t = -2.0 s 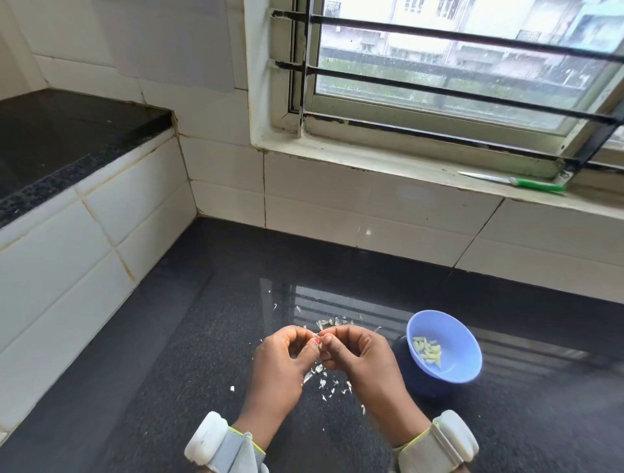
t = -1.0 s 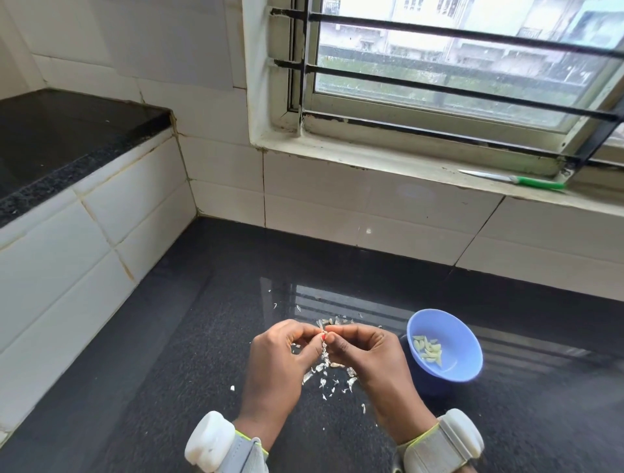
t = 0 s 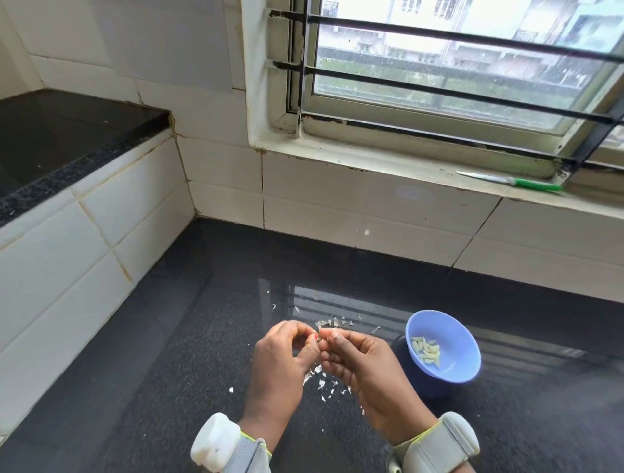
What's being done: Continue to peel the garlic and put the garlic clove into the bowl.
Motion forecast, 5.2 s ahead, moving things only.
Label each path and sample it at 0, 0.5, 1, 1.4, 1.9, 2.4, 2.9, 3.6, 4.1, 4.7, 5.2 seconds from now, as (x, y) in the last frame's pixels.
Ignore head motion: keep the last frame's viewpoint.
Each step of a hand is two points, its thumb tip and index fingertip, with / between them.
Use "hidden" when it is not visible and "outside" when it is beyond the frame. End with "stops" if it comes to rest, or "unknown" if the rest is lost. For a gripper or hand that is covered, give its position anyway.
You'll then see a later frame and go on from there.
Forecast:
left hand: (316, 337)/(316, 341) (320, 336)/(322, 335) (322, 334)/(325, 334) (320, 338)/(321, 343) (310, 338)/(313, 344) (320, 343)/(321, 348) (327, 348)/(328, 347) (321, 343)/(326, 351) (308, 344)/(315, 346) (263, 332)/(262, 346) (249, 342)/(250, 336)
right hand: (331, 337)/(316, 338) (333, 340)/(322, 333) (322, 337)/(321, 327) (320, 339)/(316, 334) (330, 345)/(322, 339) (338, 350)/(329, 333) (326, 353)/(340, 324) (325, 349)/(333, 321) (404, 328)/(398, 321) (379, 332)/(367, 320) (292, 343)/(286, 344)

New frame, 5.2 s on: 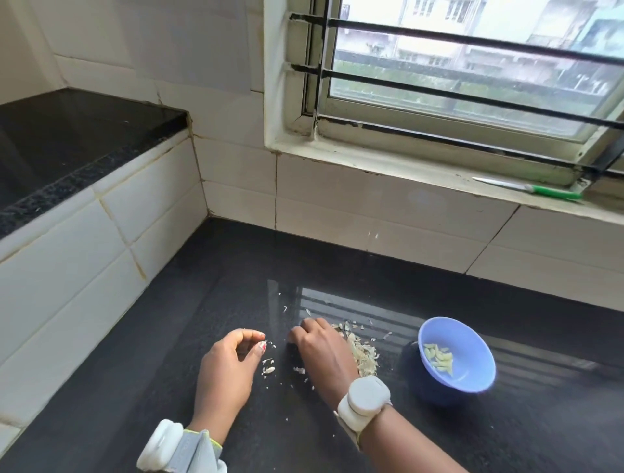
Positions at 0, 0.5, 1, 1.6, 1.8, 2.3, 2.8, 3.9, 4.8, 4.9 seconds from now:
small garlic clove: (306, 347) (304, 352) (340, 350) (355, 351) (352, 347) (350, 339) (351, 344) (356, 328) (362, 325) (363, 324)
left hand: (261, 344)/(263, 338) (302, 355)/(312, 340) (334, 351)/(341, 352) (354, 348)/(363, 355) (348, 345)/(361, 350) (347, 337)/(358, 340) (348, 334)/(354, 349) (346, 321)/(352, 325) (361, 330)/(366, 326) (363, 329)/(367, 325)
right hand: (303, 346)/(297, 347) (308, 351)/(323, 332) (347, 336)/(340, 343) (358, 346)/(359, 347) (355, 349)/(354, 341) (356, 345)/(352, 339) (357, 348)/(350, 344) (357, 332)/(355, 321) (367, 328)/(366, 323) (370, 329)/(369, 324)

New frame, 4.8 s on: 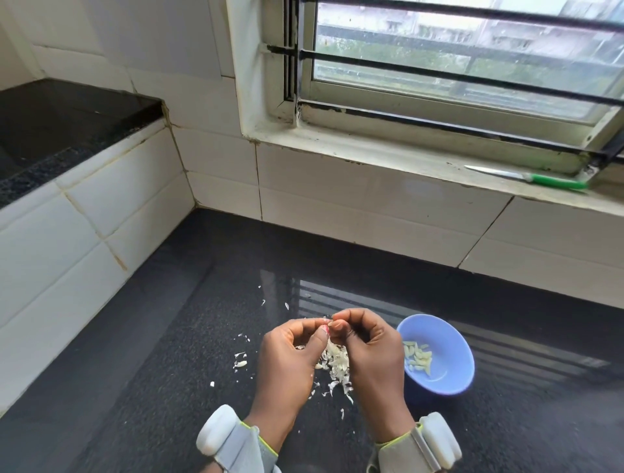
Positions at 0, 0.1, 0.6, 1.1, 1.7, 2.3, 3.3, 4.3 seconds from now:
small garlic clove: (330, 323) (330, 322) (325, 324) (327, 328) (322, 336) (320, 334) (323, 327) (326, 331)
right hand: (336, 326)/(332, 321) (339, 327)/(335, 322) (327, 325)/(324, 323) (326, 329)/(326, 326) (325, 338)/(324, 333) (326, 341)/(325, 333) (329, 329)/(321, 337) (331, 329)/(321, 343)

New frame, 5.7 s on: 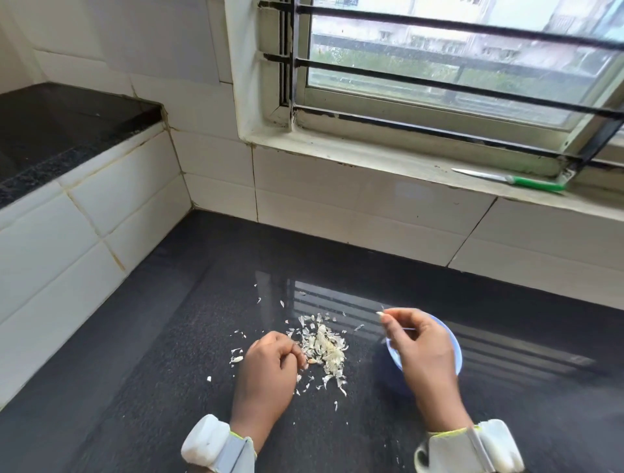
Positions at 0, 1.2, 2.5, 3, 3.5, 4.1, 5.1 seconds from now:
small garlic clove: (237, 359) hidden (307, 338) (307, 338) (310, 335) (310, 332) (301, 329)
left hand: (287, 355)/(302, 365) (205, 335)/(217, 348) (305, 340)/(311, 339) (305, 336)/(307, 341) (302, 328)/(314, 340) (305, 329)/(309, 342) (297, 330)/(307, 351)
right hand: (389, 320)/(389, 325) (240, 361)/(246, 360) (312, 333)/(309, 340) (310, 332)/(303, 342) (315, 331)/(310, 341) (318, 340)/(311, 333) (308, 340)/(302, 331)

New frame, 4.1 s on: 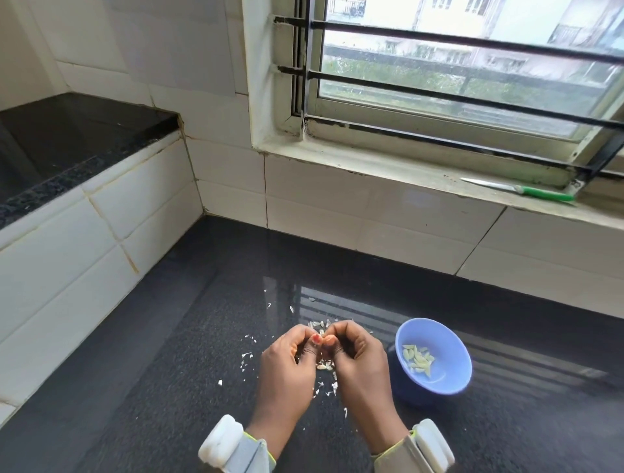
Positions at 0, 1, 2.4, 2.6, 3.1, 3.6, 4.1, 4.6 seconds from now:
left hand: (316, 335)/(320, 347) (308, 335)/(318, 356) (325, 340)/(327, 343) (322, 342)/(326, 343) (320, 338)/(324, 338) (312, 356)/(334, 341) (315, 346)/(329, 336) (315, 341)/(329, 333)

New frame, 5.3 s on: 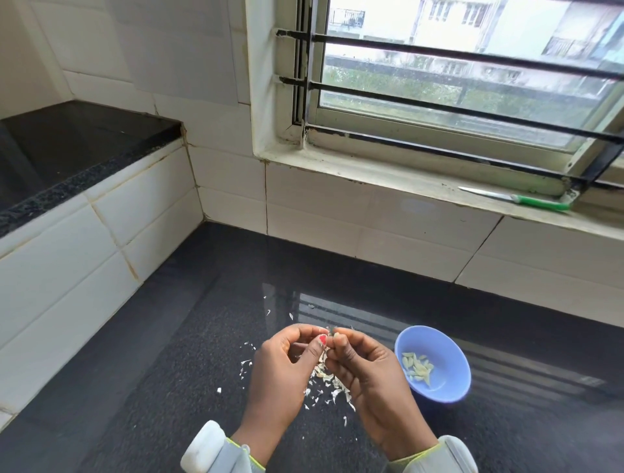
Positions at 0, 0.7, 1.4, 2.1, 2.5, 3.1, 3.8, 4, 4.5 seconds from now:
right hand: (335, 346)/(327, 341) (326, 348)/(330, 332) (331, 341)/(328, 324) (327, 343)/(335, 323) (330, 342)/(329, 332) (337, 338)/(333, 334) (337, 339)/(334, 334) (337, 336)/(335, 329) (338, 342)/(342, 334)

